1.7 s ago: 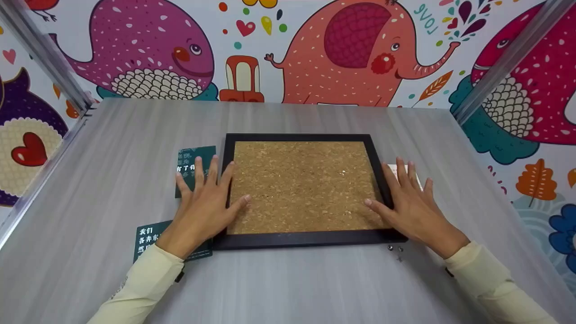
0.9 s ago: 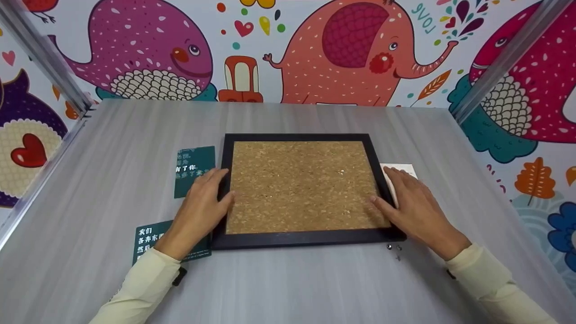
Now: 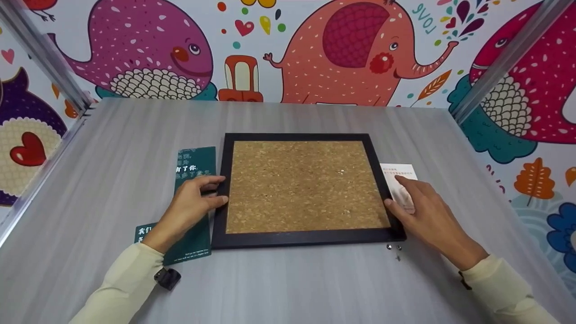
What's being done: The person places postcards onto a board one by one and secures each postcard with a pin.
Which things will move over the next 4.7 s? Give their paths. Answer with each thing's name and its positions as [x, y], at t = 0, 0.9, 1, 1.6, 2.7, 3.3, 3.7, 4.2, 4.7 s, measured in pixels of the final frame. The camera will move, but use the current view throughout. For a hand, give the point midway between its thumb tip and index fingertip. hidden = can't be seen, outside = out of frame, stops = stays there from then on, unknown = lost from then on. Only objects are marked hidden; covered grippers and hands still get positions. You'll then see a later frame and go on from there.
right hand: [390, 193] [399, 204] [399, 205] [400, 208] [404, 217] [418, 216] [416, 218] [420, 213] [429, 206]

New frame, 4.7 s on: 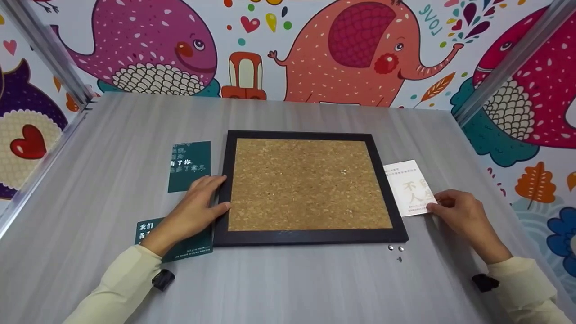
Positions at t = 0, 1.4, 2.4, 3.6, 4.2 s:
white postcard with gold characters: [410, 188] [384, 167] [343, 165] [311, 164] [295, 162]
right hand: [431, 208] [403, 188] [363, 184] [328, 184] [312, 183]

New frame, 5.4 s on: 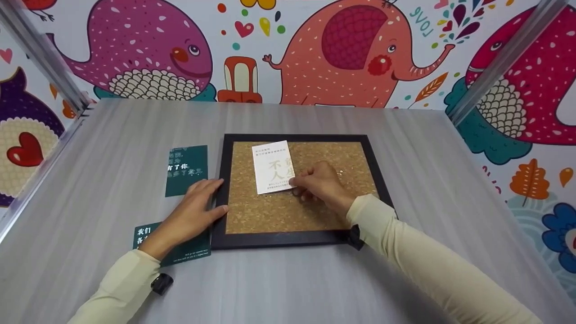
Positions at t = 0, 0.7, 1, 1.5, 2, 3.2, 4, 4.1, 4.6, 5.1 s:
right hand: [292, 189] [292, 192] [293, 193] [293, 194] [294, 194] [321, 201] [350, 206] [355, 207] [373, 219] [381, 233]

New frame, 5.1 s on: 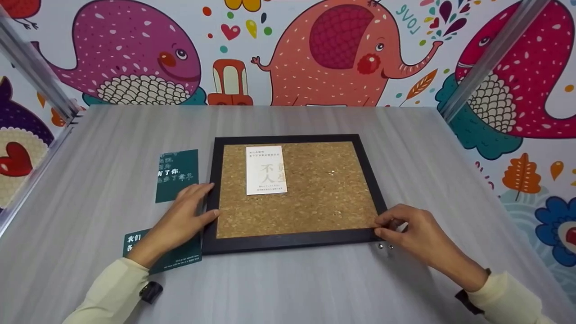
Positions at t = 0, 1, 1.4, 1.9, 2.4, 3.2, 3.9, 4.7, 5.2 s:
silver thumbtack: [391, 247] [391, 247] [391, 246] [396, 243] [401, 244] [392, 238] [384, 215] [365, 201] [356, 198]
right hand: [373, 233] [392, 253] [392, 256] [399, 254] [406, 256] [392, 247] [382, 222] [365, 209] [357, 208]

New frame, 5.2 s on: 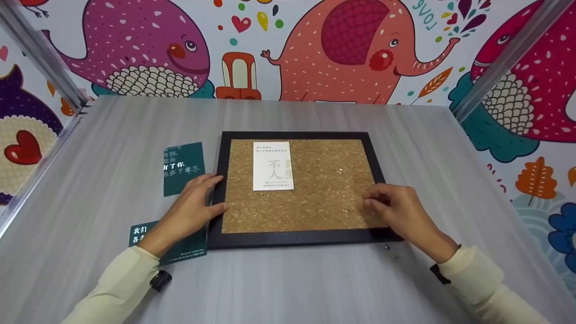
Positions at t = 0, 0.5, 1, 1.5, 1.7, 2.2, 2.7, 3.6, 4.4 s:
silver thumbtack: [364, 198] [362, 198] [360, 199] [356, 199] [355, 200] [353, 200] [346, 196] [319, 176] [307, 161]
left hand: [224, 194] [229, 189] [251, 191] [263, 189] stops
right hand: [364, 207] [362, 207] [358, 207] [357, 208] [356, 209] [353, 209] [345, 205] [320, 183] [308, 168]

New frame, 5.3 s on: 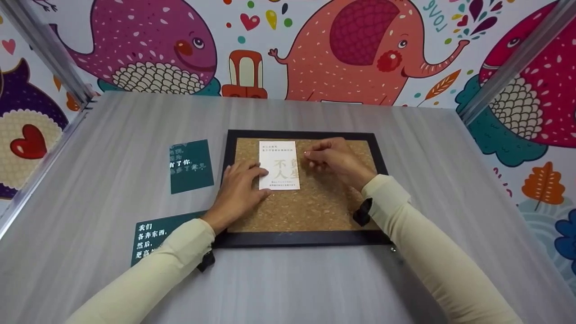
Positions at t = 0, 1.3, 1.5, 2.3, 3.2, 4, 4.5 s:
silver thumbtack: [305, 152] [297, 141] [294, 141] stops
right hand: [304, 158] [297, 146] [293, 146] stops

